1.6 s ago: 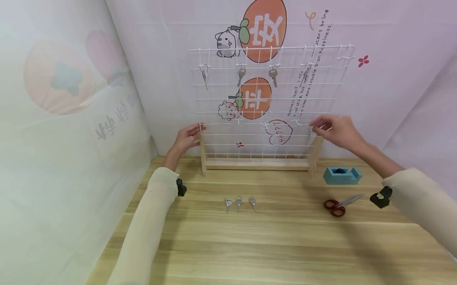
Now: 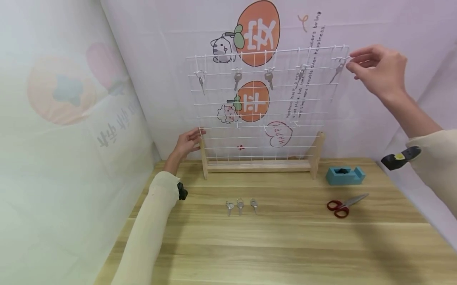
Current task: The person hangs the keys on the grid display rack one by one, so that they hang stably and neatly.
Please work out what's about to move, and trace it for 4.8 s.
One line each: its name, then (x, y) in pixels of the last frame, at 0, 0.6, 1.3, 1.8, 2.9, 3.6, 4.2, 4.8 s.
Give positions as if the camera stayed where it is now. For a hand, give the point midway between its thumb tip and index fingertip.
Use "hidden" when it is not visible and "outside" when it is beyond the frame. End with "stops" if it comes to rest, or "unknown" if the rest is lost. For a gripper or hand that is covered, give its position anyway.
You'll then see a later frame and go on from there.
silver key with ring: (230, 207) (230, 207) (230, 207) (230, 207) (230, 207) (229, 208) (232, 195) (238, 169)
right hand: (354, 59) (322, 97) (290, 139) (268, 160) (234, 198) (230, 202) (235, 190) (241, 163)

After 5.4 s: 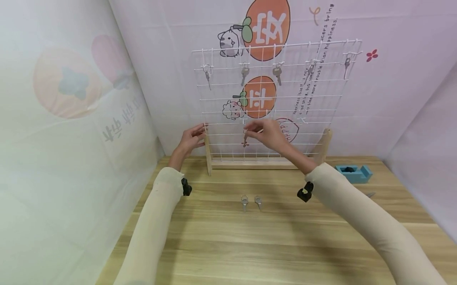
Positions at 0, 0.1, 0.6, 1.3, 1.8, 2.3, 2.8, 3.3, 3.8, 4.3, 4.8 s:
silver key with ring: (245, 139) (245, 136) (243, 131) stops
silver key with ring: (245, 203) (245, 203) (245, 203) (245, 203) (245, 203) (245, 203) (245, 203) (244, 203) (245, 203) (248, 200) (256, 184)
right hand: (250, 132) (250, 129) (248, 125) (252, 131) (257, 148) (254, 172) (250, 191) (248, 198) (250, 197) (255, 190) (261, 179)

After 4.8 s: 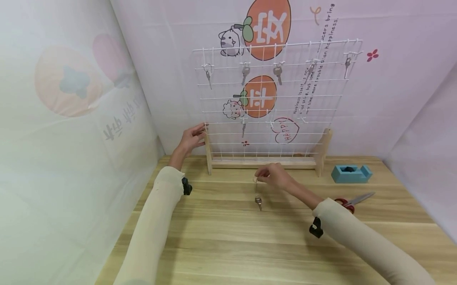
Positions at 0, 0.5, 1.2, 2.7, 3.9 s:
silver key with ring: (256, 184) (266, 167) (273, 138) (271, 132) (271, 132)
right hand: (262, 178) (271, 163) (280, 132) (278, 149) (262, 198)

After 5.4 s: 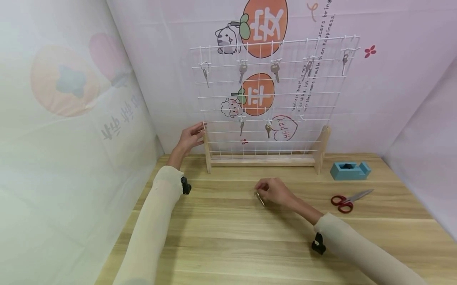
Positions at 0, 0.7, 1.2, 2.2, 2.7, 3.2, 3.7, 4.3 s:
silver key with ring: (260, 199) (276, 176) (290, 152) (303, 128) (301, 128) stops
right hand: (262, 191) (281, 171) (298, 145) (310, 120) (308, 121) (308, 119) (308, 118) (317, 120)

